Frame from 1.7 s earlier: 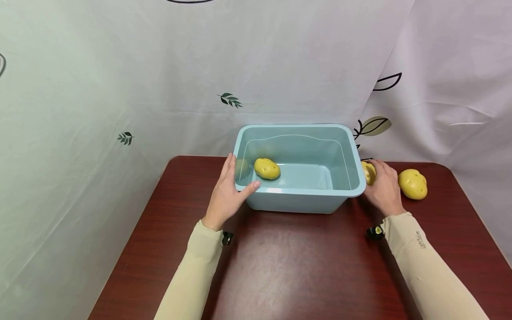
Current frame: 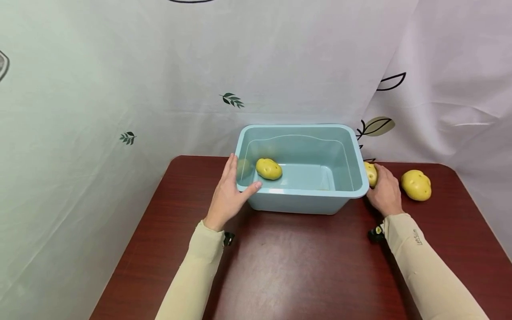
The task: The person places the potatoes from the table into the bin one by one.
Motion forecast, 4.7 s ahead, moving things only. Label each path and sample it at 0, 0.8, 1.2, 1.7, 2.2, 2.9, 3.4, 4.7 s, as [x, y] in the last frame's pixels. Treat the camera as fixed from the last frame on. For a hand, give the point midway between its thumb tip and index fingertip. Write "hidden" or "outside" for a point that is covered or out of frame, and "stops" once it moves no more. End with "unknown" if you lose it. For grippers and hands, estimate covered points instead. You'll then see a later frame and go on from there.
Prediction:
yellow potato: [370, 174] [372, 175] [372, 173] [373, 172] [374, 170] [377, 169] [382, 167] [381, 163]
right hand: [371, 175] [374, 174] [374, 172] [376, 171] [378, 170] [380, 169] [385, 168] [385, 164]

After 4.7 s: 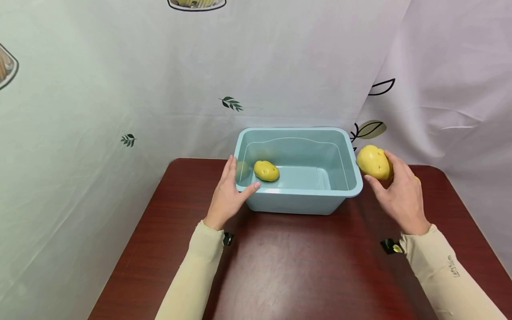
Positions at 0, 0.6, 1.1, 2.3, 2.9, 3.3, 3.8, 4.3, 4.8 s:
yellow potato: [374, 163] [371, 160] [364, 159] [350, 158] [343, 160] [338, 161] [333, 162] [330, 163] [329, 165]
right hand: [377, 164] [374, 161] [366, 162] [352, 161] [344, 163] [339, 164] [333, 166] stops

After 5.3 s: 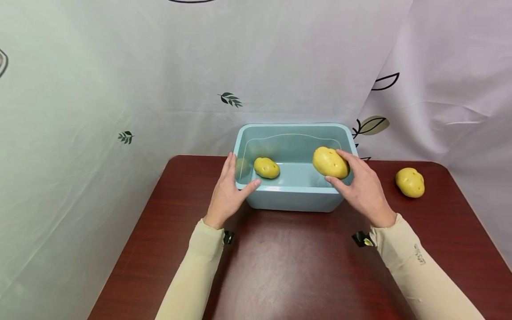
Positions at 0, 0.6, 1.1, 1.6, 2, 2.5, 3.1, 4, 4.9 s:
yellow potato: [330, 163] [305, 174] stops
right hand: [331, 165] [331, 167] [334, 166] [340, 164] [348, 164] [358, 164] [367, 166] [379, 170] [392, 173]

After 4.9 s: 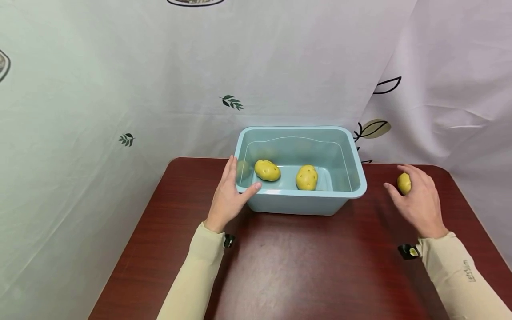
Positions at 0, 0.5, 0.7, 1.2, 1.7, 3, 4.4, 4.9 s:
right hand: [394, 177] [401, 179] [402, 180] [406, 182] [408, 182] [411, 185] [415, 181] [414, 179]

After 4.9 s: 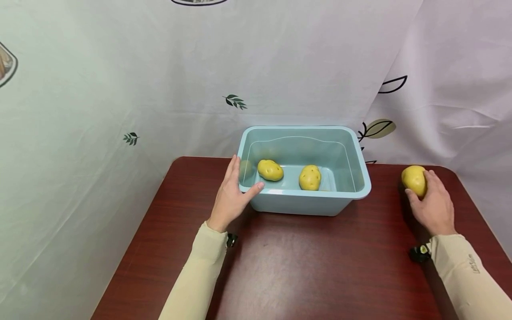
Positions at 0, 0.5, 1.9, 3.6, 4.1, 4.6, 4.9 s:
yellow potato: [415, 181] [411, 178] [402, 169] [390, 164] [383, 162] [373, 159] [367, 159]
right hand: [420, 179] [415, 175] [406, 170] [392, 169] [385, 165] [376, 164] [370, 164]

